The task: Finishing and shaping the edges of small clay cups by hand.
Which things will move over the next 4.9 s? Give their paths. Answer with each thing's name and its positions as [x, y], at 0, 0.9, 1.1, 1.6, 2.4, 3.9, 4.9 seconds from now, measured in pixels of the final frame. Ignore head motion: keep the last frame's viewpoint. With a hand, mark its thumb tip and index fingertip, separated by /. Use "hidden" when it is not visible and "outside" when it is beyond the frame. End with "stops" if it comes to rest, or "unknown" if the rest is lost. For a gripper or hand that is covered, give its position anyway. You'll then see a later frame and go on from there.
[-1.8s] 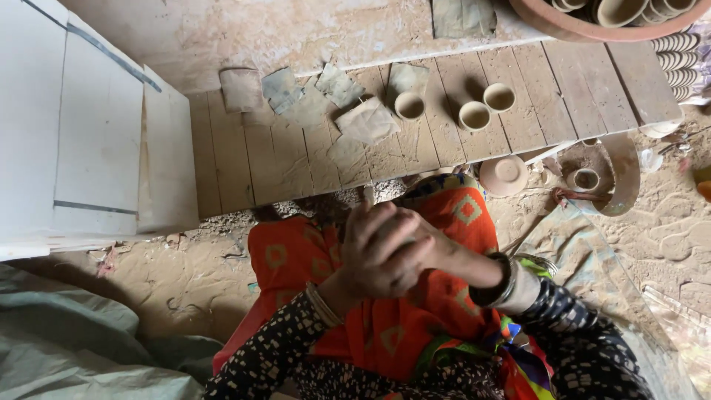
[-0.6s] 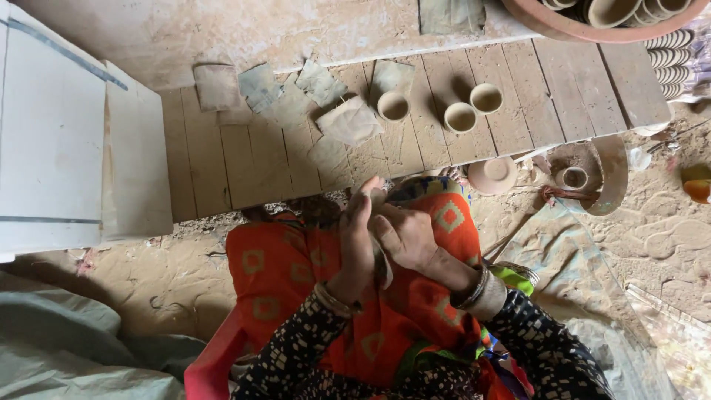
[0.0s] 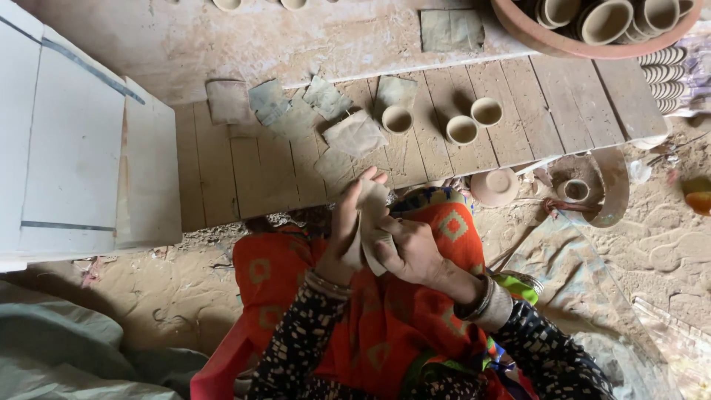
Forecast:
worn beige sandpaper piece: [373, 222] [403, 225] [378, 237] [351, 211] [415, 260] [416, 261] [431, 239]
small clay cup: [384, 233] [420, 217] [409, 228] [408, 230] [413, 236] [421, 238] [458, 204]
left hand: [354, 172]/[370, 161] [418, 239]/[422, 226] [416, 245]/[415, 230] [399, 254]/[405, 237] [423, 260]/[419, 241] [421, 267]/[424, 248] [430, 255]/[434, 231]
right hand: [381, 237]/[377, 225] [436, 207]/[413, 199] [414, 211]/[407, 205] [408, 216]/[397, 213] [410, 215]/[399, 212] [421, 219]/[406, 223] [476, 185]/[462, 181]

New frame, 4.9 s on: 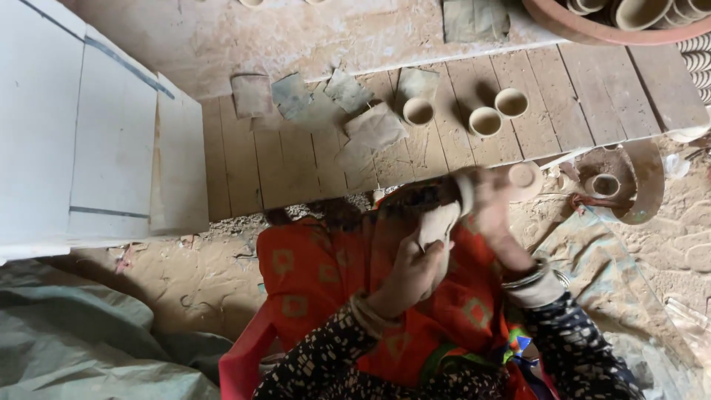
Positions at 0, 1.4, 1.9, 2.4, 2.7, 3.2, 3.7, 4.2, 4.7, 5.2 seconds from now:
worn beige sandpaper piece: [438, 230] [379, 223] [395, 237] [384, 234] [374, 255] [369, 224] [349, 203] [364, 209] [313, 227] [360, 202]
small clay cup: [467, 194] hidden hidden hidden [381, 242] [384, 237] [398, 171] [374, 202] [425, 208] [427, 203]
left hand: [437, 246]/[441, 222] [398, 232]/[398, 197] [372, 220]/[371, 188] [390, 256]/[397, 235] [386, 228]/[391, 194] [351, 182]/[372, 170] [317, 180]/[327, 160] [330, 192]/[345, 170] [295, 218]/[297, 204] [403, 218]/[411, 192]
right hand: [484, 175]/[470, 172] [386, 231]/[383, 221] [383, 238]/[381, 233] [386, 243]/[377, 239] [377, 239]/[383, 224] [382, 239]/[380, 219] [407, 198]/[397, 166] [388, 220]/[370, 194] [419, 193]/[396, 207] [436, 184]/[412, 187]

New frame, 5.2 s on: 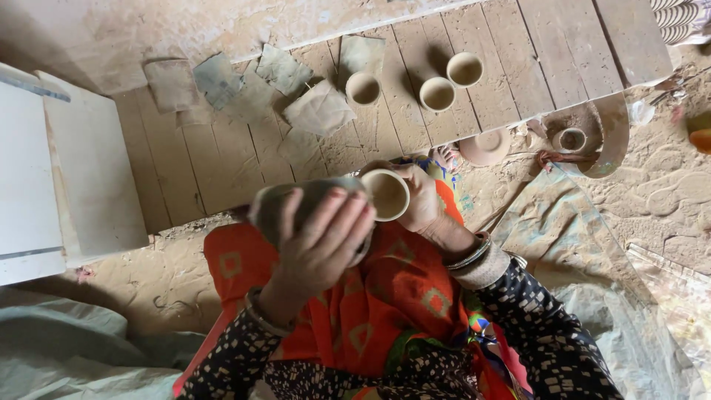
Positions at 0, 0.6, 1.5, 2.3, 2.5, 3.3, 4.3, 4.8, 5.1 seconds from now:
worn beige sandpaper piece: [302, 214] [364, 211] [320, 204] [316, 243] [316, 237] [288, 228] hidden hidden hidden
small clay cup: [384, 194] [371, 203] [373, 205] [476, 107] [473, 110] [497, 107] stops
small clay cup: hidden hidden hidden hidden hidden hidden outside outside [239, 12]
left hand: [352, 224]/[356, 196] [376, 226]/[374, 205] [367, 225]/[374, 207] [317, 240]/[320, 227] [319, 232]/[320, 220] [274, 228]/[276, 226] unknown
right hand: [392, 173]/[367, 178] [370, 186]/[363, 183] [371, 181]/[362, 193] [494, 99]/[494, 99] [492, 98]/[498, 92] outside outside outside [244, 9]/outside

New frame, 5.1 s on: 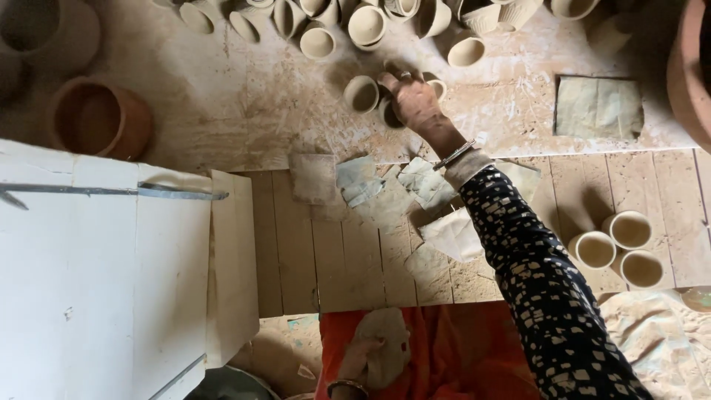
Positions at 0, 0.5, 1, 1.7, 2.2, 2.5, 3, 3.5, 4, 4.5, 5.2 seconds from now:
worn beige sandpaper piece: hidden [393, 392] outside outside outside outside outside outside outside outside outside
small clay cup: hidden [459, 159] [514, 398] outside outside outside outside outside outside outside outside
small clay cup: [361, 93] outside stops
small clay cup: [393, 112] [438, 253] stops
small clay cup: [432, 87] [446, 163] outside stops
right hand: [392, 93]/[381, 76] [442, 165]/[441, 141] outside/[538, 367] outside outside outside outside outside outside outside outside

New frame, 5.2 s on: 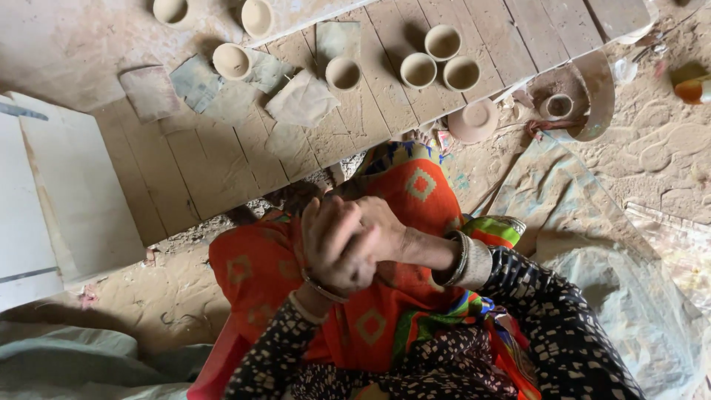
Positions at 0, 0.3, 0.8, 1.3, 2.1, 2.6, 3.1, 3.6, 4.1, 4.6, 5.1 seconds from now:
worn beige sandpaper piece: [339, 242] [334, 231] [339, 245] [343, 236] [325, 231] [347, 234] [315, 223] [349, 240] [342, 224] [349, 231] [340, 229]
small clay cup: [342, 223] [342, 223] [342, 221] [348, 218] [357, 212] [354, 212] [360, 211] [350, 196] [361, 204] [355, 198] [354, 201]
left hand: [361, 255]/[368, 221] [297, 200]/[321, 170] [317, 237]/[311, 191] [322, 210]/[333, 181] [377, 240]/[367, 220] [361, 238]/[362, 215] [362, 238]/[357, 227] [374, 235]/[355, 214] [370, 237]/[371, 223] [371, 224]/[366, 207] [369, 228]/[365, 213]
right hand: [339, 231]/[345, 222] [337, 223]/[333, 202] [336, 220]/[338, 200] [341, 224]/[346, 214] [354, 186]/[341, 193] [348, 182]/[337, 189] [355, 180]/[344, 192] [345, 179]/[336, 188] [361, 175]/[349, 189] [349, 184]/[341, 187] [356, 174]/[344, 186]

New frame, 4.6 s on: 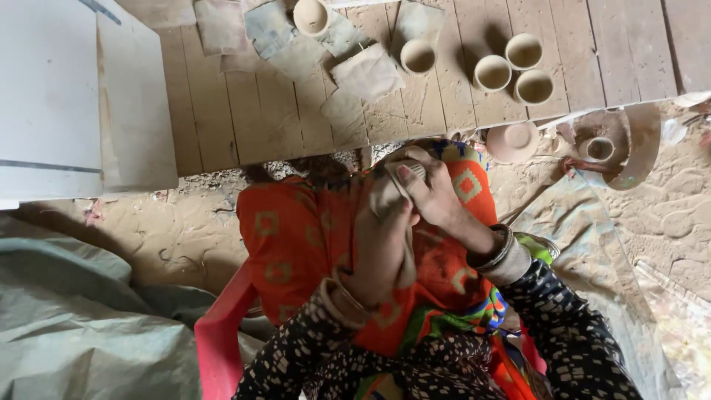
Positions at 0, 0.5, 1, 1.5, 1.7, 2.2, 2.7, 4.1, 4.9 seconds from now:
worn beige sandpaper piece: [389, 211] [380, 207] [394, 215] [400, 216] [345, 191] [332, 163] [305, 185] [366, 196] [399, 228]
small clay cup: [402, 180] [403, 183] [402, 188] [409, 183] [411, 150] [372, 152] [416, 160] [422, 180] [402, 200]
left hand: [414, 209]/[411, 192] [410, 214]/[409, 198] [406, 205]/[405, 189] [405, 219]/[407, 197] [334, 178]/[341, 146] [300, 151]/[318, 134] [280, 174]/[286, 150] [350, 197]/[379, 163] [397, 223]/[403, 205]
right hand: [403, 165]/[389, 167] [415, 156]/[396, 166] [404, 173]/[392, 167] [413, 158]/[398, 164] [415, 134]/[415, 124] [382, 132]/[378, 103] [434, 139]/[399, 146] [438, 147]/[406, 149] [415, 179]/[394, 178]

